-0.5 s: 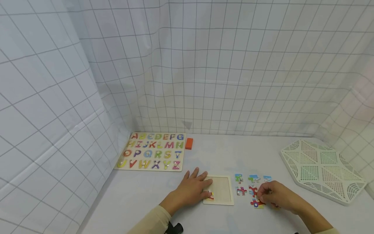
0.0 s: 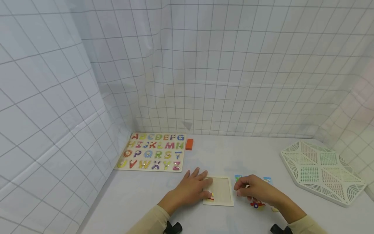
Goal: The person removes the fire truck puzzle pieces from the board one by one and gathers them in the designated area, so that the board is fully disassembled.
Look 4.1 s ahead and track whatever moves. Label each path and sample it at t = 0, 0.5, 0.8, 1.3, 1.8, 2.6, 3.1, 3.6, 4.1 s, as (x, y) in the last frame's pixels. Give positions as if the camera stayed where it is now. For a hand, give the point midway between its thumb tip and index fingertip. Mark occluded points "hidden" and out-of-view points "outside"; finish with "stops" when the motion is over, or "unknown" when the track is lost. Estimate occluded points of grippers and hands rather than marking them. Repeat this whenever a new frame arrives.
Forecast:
red, white and yellow corner jigsaw piece: (210, 198) (210, 198) (209, 196) (209, 196) (209, 195) (242, 188) (242, 204) stops
right hand: (230, 192) (208, 195) (204, 196) (204, 195) (204, 193) (235, 184) (235, 199) (236, 201) unknown

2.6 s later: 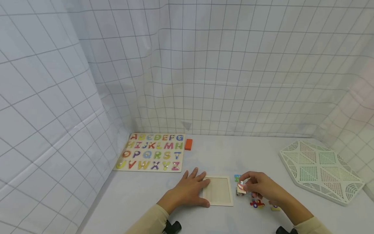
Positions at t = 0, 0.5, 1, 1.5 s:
red, white and yellow corner jigsaw piece: (241, 188) (241, 204) stops
right hand: (234, 184) (234, 199) (235, 201) unknown

